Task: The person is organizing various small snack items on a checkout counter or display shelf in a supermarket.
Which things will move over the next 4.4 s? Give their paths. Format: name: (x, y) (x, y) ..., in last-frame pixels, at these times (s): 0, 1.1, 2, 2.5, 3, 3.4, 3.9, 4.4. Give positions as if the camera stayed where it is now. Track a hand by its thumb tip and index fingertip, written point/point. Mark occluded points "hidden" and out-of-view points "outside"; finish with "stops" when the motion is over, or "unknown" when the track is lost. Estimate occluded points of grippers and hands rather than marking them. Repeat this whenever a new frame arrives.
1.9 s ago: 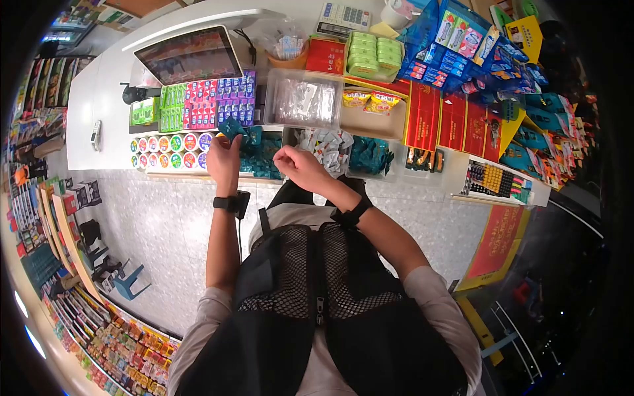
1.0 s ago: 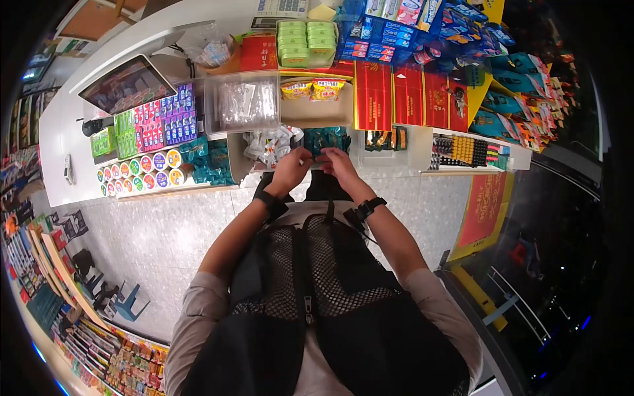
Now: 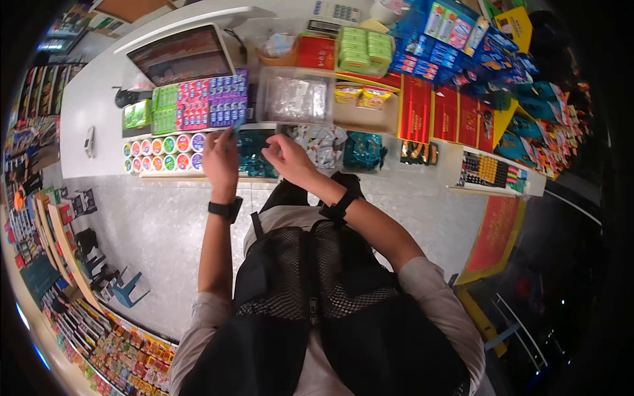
teal snack packet: hidden (249, 151) (366, 156) hidden hidden hidden hidden hidden
teal snack packet: hidden hidden hidden (247, 151) (253, 143) (369, 155) hidden hidden
teal snack packet: hidden hidden hidden hidden hidden hidden (241, 150) (274, 140)
left hand: (232, 137)/(230, 127) (257, 148)/(250, 141) (319, 162)/(318, 158) (254, 151)/(245, 141) (257, 146)/(257, 140) (362, 159)/(366, 148) (245, 148)/(238, 143) (264, 150)/(263, 148)
right hand: (263, 154)/(270, 142) (326, 165)/(325, 169) (362, 156)/(368, 153) (341, 155)/(347, 143) (269, 149)/(263, 138) (376, 157)/(377, 154) (313, 151)/(314, 143) (285, 146)/(285, 143)

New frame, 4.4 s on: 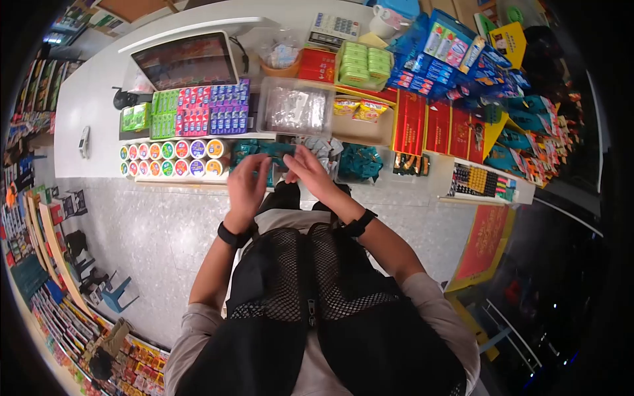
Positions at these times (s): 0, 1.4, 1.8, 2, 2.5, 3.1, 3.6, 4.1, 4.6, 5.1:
teal snack packet: hidden (229, 150) (268, 168) (339, 157) (348, 155) hidden hidden hidden hidden hidden
teal snack packet: hidden hidden hidden hidden hidden hidden hidden hidden (248, 157) (356, 171)
left hand: (267, 160)/(265, 158) (232, 154)/(222, 147) (273, 167)/(267, 168) (331, 183)/(332, 177) (324, 179)/(324, 174) (286, 166)/(281, 163) (239, 158)/(233, 157) (323, 182)/(321, 176) (262, 157)/(253, 159) (338, 170)/(334, 165)
right hand: (287, 156)/(286, 154) (270, 171)/(274, 175) (283, 162)/(282, 170) (337, 163)/(335, 166) (345, 159)/(351, 147) (345, 165)/(347, 153) (269, 175)/(272, 164) (363, 169)/(363, 169) (345, 167)/(349, 161) (356, 169)/(356, 170)

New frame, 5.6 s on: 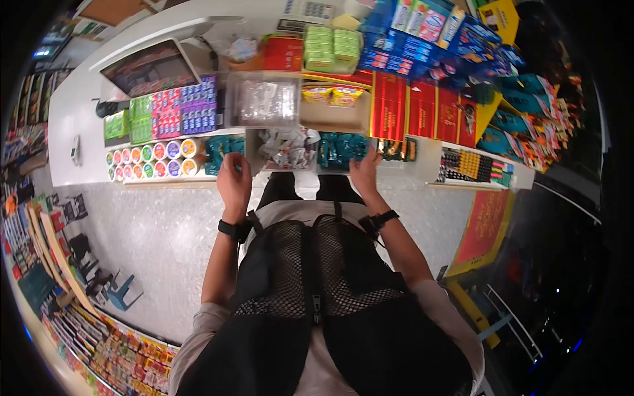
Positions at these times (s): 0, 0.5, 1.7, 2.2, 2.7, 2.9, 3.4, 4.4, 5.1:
teal snack packet: hidden (211, 157) (228, 158) (342, 150) hidden hidden hidden hidden hidden
teal snack packet: hidden hidden hidden hidden (218, 161) (217, 158) (214, 148) (220, 153) (322, 152)
left hand: (245, 158)/(241, 158) (220, 152)/(210, 158) (237, 156)/(230, 158) (269, 157)/(266, 151) (227, 161)/(215, 158) (225, 157)/(214, 154) (220, 151)/(216, 152) (230, 156)/(211, 150) (320, 177)/(309, 154)
right hand: (353, 159)/(369, 146) (337, 158)/(345, 146) (275, 164)/(278, 158) (334, 146)/(339, 153) (345, 156)/(351, 147) (332, 157)/(336, 148) (312, 166)/(317, 156) (346, 160)/(353, 150) (319, 158)/(317, 155)

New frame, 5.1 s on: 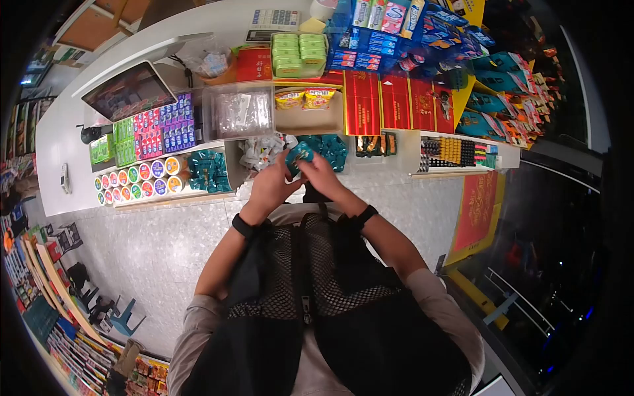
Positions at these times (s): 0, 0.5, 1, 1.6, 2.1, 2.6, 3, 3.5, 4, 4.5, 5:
teal snack packet: hidden (201, 166) (224, 164) (310, 164) hidden hidden hidden hidden hidden hidden hidden
teal snack packet: hidden hidden hidden hidden (199, 169) (296, 161) hidden hidden hidden hidden hidden
left hand: (300, 180)/(287, 158) (209, 168)/(197, 167) (221, 164)/(217, 169) (258, 175)/(255, 174) (205, 170)/(196, 169) (286, 172)/(284, 169) (210, 183)/(206, 184) (209, 190)/(202, 184) (201, 181)/(197, 188) (209, 182)/(204, 192) (265, 164)/(262, 163)
right hand: (297, 161)/(295, 159) (316, 156)/(314, 160) (282, 175)/(281, 167) (307, 168)/(315, 170) (307, 167)/(316, 170) (293, 175)/(299, 176) (329, 168)/(336, 162) (310, 170)/(315, 162) (277, 188)/(280, 178) (262, 191)/(266, 183) (317, 163)/(320, 158)

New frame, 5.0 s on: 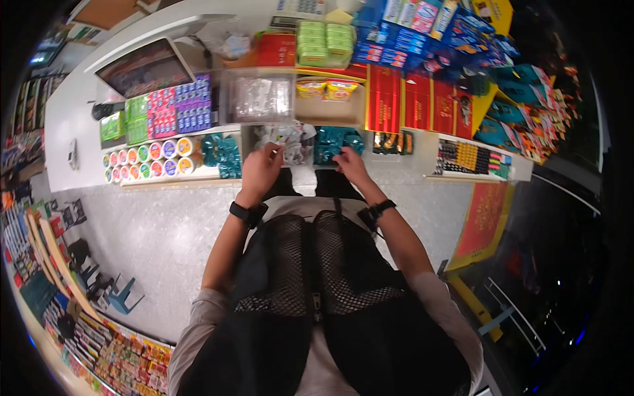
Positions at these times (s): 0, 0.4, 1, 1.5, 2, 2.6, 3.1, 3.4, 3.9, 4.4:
teal snack packet: hidden (225, 149) (305, 154) hidden hidden hidden hidden hidden hidden hidden
teal snack packet: hidden hidden hidden (217, 169) (219, 158) (321, 156) hidden hidden hidden hidden
teal snack packet: hidden hidden hidden hidden hidden hidden (217, 149) (244, 144) hidden hidden
left hand: (282, 151)/(279, 151) (234, 152)/(222, 149) (299, 161)/(293, 157) (221, 169)/(218, 165) (225, 168)/(218, 168) (254, 162)/(251, 160) (224, 151)/(208, 148) (243, 158)/(239, 160) (244, 163)/(242, 159) (232, 155)/(215, 149)
right hand: (333, 156)/(337, 151) (336, 156)/(342, 146) (308, 168)/(310, 160) (346, 160)/(350, 155) (286, 176)/(289, 164) (320, 151)/(324, 157) (317, 153)/(325, 160) (303, 170)/(306, 163) (360, 149)/(367, 145) (303, 160)/(307, 150)

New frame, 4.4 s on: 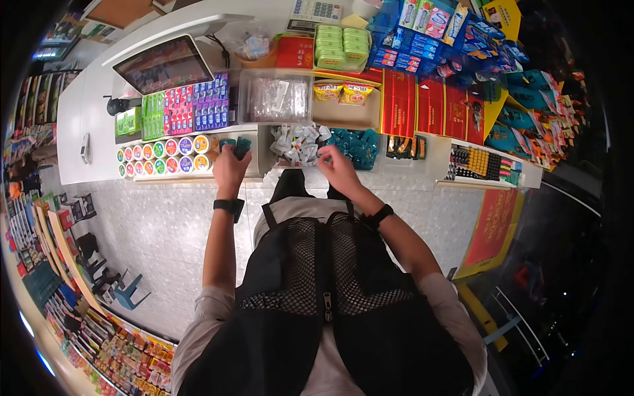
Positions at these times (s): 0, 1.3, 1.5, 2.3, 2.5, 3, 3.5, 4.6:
teal snack packet: hidden (230, 142) (319, 147) hidden hidden hidden hidden hidden
left hand: (248, 155)/(231, 148) (240, 150)/(224, 149) (320, 154)/(308, 151) (337, 150)/(334, 140) (336, 146)/(335, 142) (329, 165)/(328, 153) (325, 151)/(322, 132) (398, 164)/(402, 148)
right hand: (319, 161)/(323, 152) (343, 162)/(345, 151) (328, 168)/(328, 155) (361, 154)/(359, 143) (358, 152)/(358, 142) (358, 150)/(356, 140) (391, 167)/(395, 159) (401, 150)/(424, 145)

